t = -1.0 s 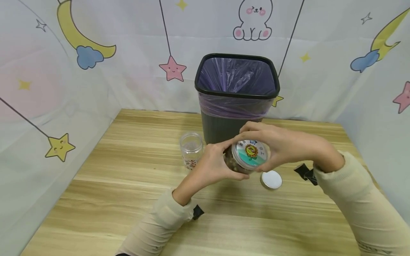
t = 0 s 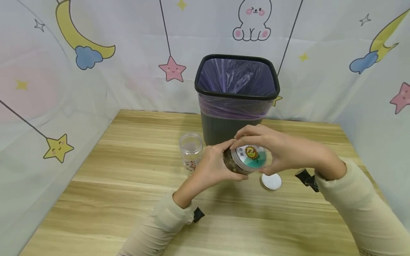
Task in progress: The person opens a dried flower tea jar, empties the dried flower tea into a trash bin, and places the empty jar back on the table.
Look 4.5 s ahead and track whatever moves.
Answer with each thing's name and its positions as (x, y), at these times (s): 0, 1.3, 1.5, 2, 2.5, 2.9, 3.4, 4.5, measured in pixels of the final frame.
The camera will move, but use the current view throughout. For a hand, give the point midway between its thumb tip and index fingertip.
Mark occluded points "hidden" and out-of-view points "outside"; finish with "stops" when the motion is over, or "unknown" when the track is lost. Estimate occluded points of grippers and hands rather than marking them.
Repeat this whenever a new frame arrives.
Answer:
jar lid with cartoon label: (250, 154) (249, 152) (250, 153) (247, 151) (248, 152) (249, 154) (250, 154) (280, 151)
right hand: (241, 158) (238, 154) (240, 157) (235, 153) (238, 156) (239, 160) (242, 159) (266, 153)

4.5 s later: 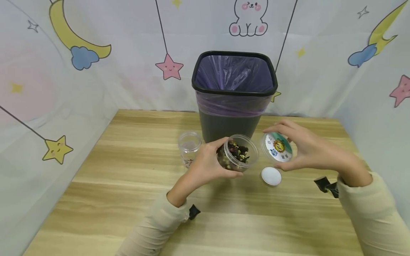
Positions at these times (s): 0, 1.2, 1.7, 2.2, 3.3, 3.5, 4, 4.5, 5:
wide clear plastic tea jar: (236, 154) (228, 151) (229, 150) (230, 149) (214, 131) (210, 124) (196, 111) (185, 96) (174, 74)
jar lid with cartoon label: (278, 146) (248, 172) stops
left hand: (234, 157) (226, 155) (226, 154) (227, 152) (213, 133) (209, 127) (197, 114) (187, 102) (177, 80)
right hand: (265, 149) (237, 170) (236, 171) (235, 171) (257, 137) (265, 117) (265, 80) (261, 77) (261, 78)

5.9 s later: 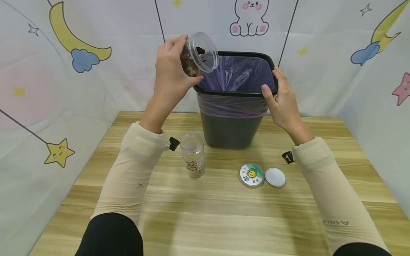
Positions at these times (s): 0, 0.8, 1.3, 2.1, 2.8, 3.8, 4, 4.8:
wide clear plastic tea jar: (198, 55) (213, 55) (214, 55) (212, 59) (213, 57) stops
left hand: (192, 59) (205, 53) (206, 53) (205, 46) (206, 46) (204, 43) (204, 43) (206, 40)

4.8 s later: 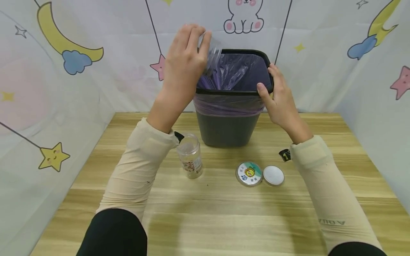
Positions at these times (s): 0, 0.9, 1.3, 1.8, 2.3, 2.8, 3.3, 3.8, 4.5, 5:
wide clear plastic tea jar: (205, 53) (205, 53) (206, 52) (211, 56) (209, 56) (200, 57) (203, 55) (213, 61) (231, 100) (231, 136)
left hand: (198, 38) (199, 37) (202, 38) (206, 40) (204, 42) (189, 44) (189, 51) (204, 63) (225, 104) (226, 139)

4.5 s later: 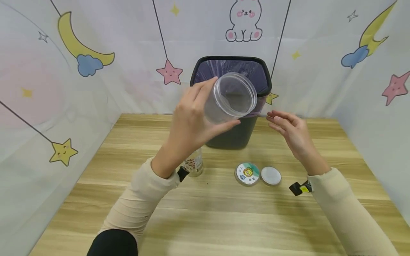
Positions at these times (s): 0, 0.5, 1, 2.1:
wide clear plastic tea jar: (230, 99) (230, 133) (224, 156) (220, 166)
left hand: (225, 103) (225, 136) (221, 156) (217, 167)
right hand: (268, 115) (265, 130) (262, 141) (261, 153)

